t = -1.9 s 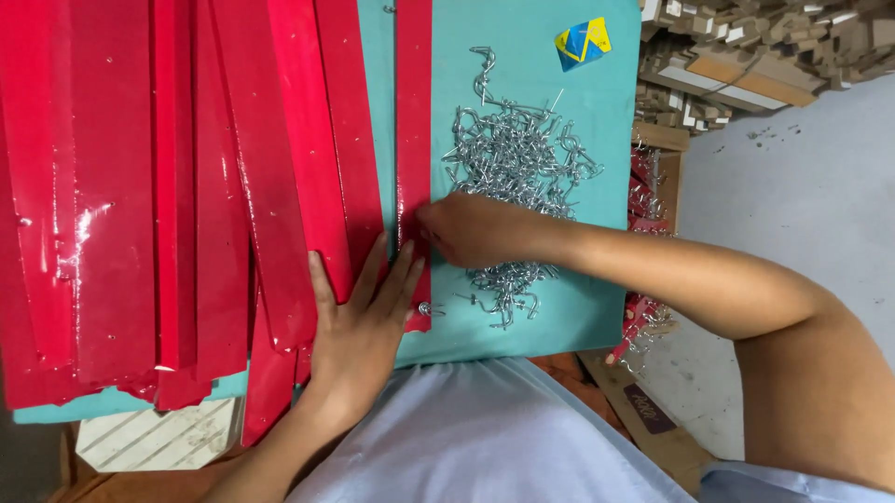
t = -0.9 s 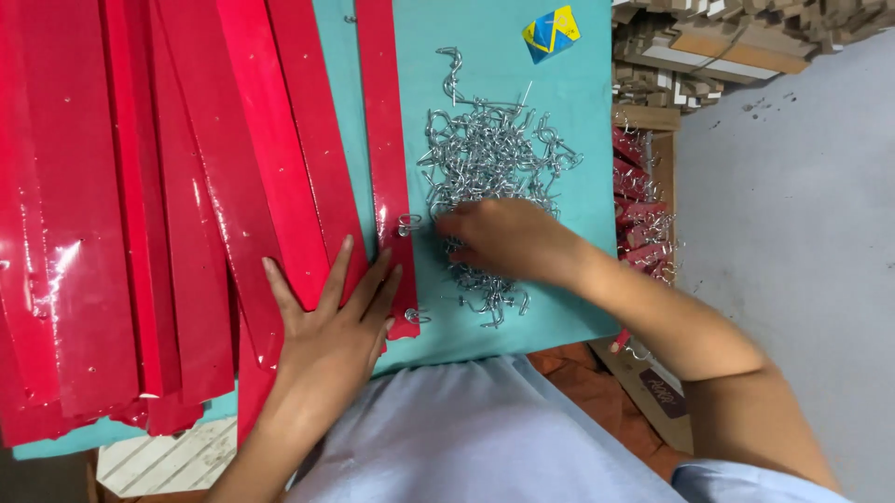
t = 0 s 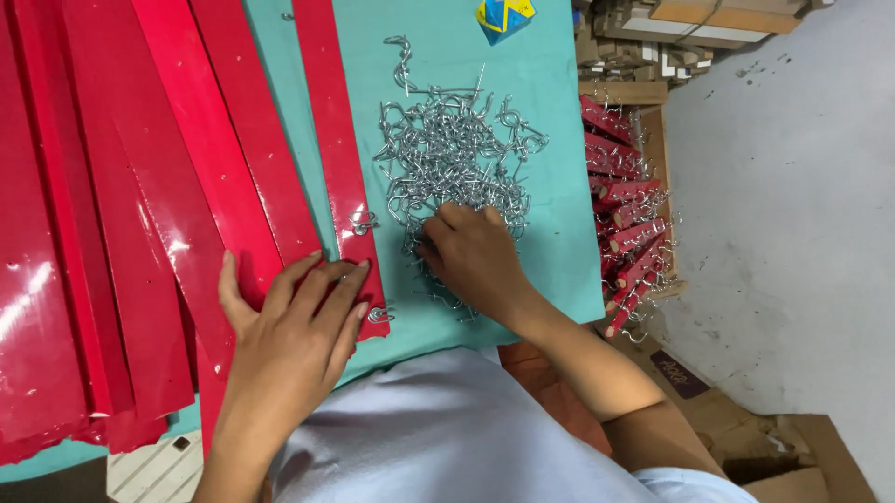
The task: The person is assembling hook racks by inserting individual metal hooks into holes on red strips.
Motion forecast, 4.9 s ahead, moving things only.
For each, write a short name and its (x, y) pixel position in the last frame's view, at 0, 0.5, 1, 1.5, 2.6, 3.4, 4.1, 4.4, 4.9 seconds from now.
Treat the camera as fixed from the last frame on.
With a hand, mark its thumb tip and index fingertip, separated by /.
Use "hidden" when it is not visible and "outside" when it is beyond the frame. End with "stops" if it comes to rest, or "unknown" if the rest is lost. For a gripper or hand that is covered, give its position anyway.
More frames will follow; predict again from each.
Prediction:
metal hook: hidden (428, 264) (398, 243) (358, 148) (336, 133) stops
metal hook: hidden hidden hidden hidden hidden (417, 107) (344, 40) (342, 38) (341, 30)
left hand: (363, 306)/(362, 267) (399, 299)/(410, 252) (377, 248)/(379, 234) (307, 219)/(316, 166) (305, 224)/(330, 165) (310, 204)/(308, 151) (293, 129)/(323, 71) stops
right hand: (422, 247)/(437, 242) (443, 280)/(450, 284) (410, 310)/(408, 251) (366, 156)/(365, 154) (336, 148)/(366, 149) (408, 123)/(421, 102) (339, 46)/(343, 40) stops

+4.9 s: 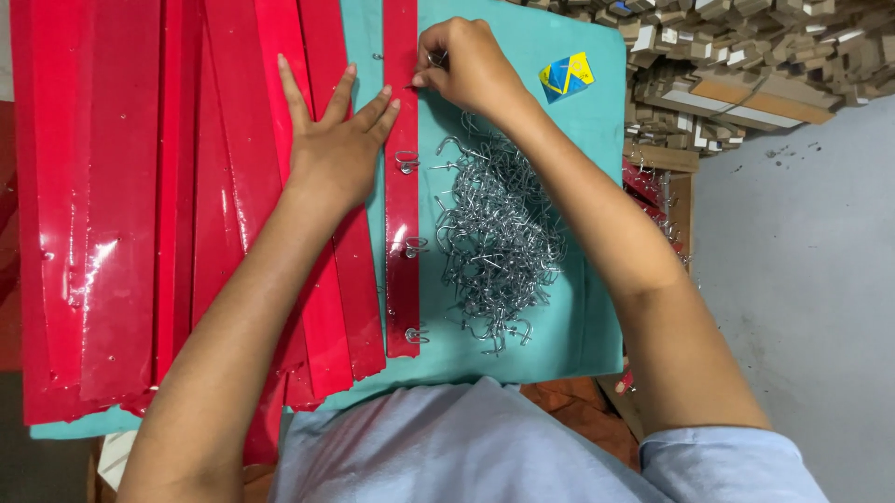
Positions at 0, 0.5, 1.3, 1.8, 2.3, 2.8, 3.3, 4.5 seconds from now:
metal hook: (425, 73) (424, 79) hidden hidden hidden (402, 74) (413, 78) (411, 86)
metal hook: hidden hidden hidden hidden hidden hidden (458, 102) (416, 1)
left hand: (363, 153)/(401, 104) (362, 155)/(400, 103) (371, 147)/(402, 102) (373, 149)/(404, 109) (373, 149)/(402, 105) (379, 140)/(395, 107) (415, 71)/(418, 70) (418, 76)/(423, 67)
right hand: (419, 79)/(426, 78) (419, 79)/(428, 82) (412, 77)/(410, 65) (404, 68)/(391, 62) (405, 70)/(403, 75) (441, 123)/(437, 85) (450, 97)/(461, 90) outside

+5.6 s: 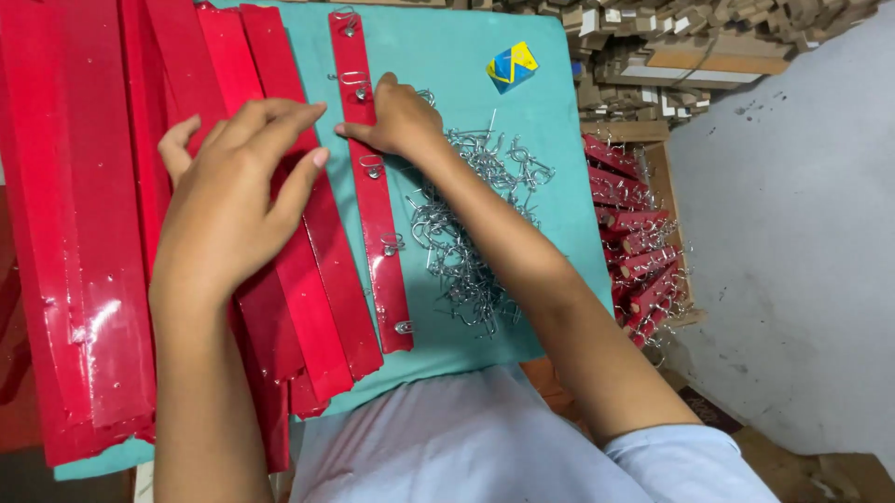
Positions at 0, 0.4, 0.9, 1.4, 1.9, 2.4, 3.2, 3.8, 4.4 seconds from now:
red strip with hooks: (369, 179) (393, 131) (566, 154) (656, 257) (689, 233) (630, 205) (668, 209) (647, 224) (647, 224)
metal hook: (392, 245) (413, 222) (544, 239) (643, 302) (706, 247) hidden hidden hidden hidden
metal hook: (372, 166) (406, 125) (620, 144) (718, 259) (755, 226) hidden hidden hidden hidden
metal hook: (357, 87) (401, 18) (674, 54) (752, 226) (767, 213) hidden hidden hidden hidden
metal hook: (348, 24) (477, 74) (641, 137) (808, 202) (801, 202) hidden hidden hidden hidden
dark red strip: (320, 203) (320, 203) (320, 203) (320, 203) (320, 203) (320, 203) (320, 203) (320, 203) (348, 194)
left hand: (319, 154)/(323, 113) (361, 259)/(334, 191) (465, 371)/(446, 277) (577, 359)/(573, 293) (686, 271)/(657, 243) (638, 206)/(613, 193) (683, 233)/(671, 211) (519, 324)/(534, 293) (360, 340)/(352, 294)
right hand: (335, 131)/(381, 100) (370, 51)/(408, 38) (613, 60)/(637, 71) (695, 215)/(695, 227) (715, 205)/(708, 222) (651, 198)/(651, 208) (682, 219)/(682, 211) (619, 261)/(606, 255) (365, 345)/(362, 304)

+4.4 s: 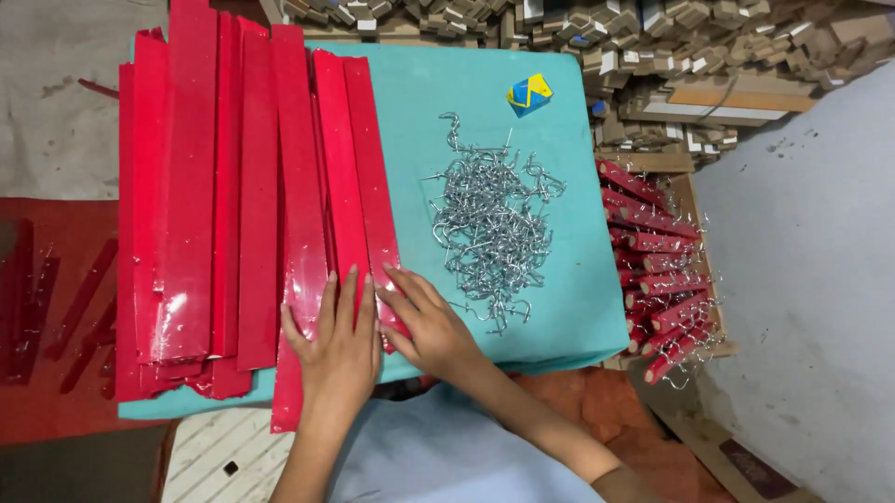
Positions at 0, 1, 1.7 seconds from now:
dark red strip: (373, 196) (403, 198) (402, 212)
bright red strip: (343, 196) (351, 178) (271, 138)
left hand: (374, 324)/(370, 279) (371, 280)/(363, 226) (304, 256)/(274, 194)
right hand: (378, 326)/(378, 289) (432, 302)/(427, 251) (413, 296)/(421, 248)

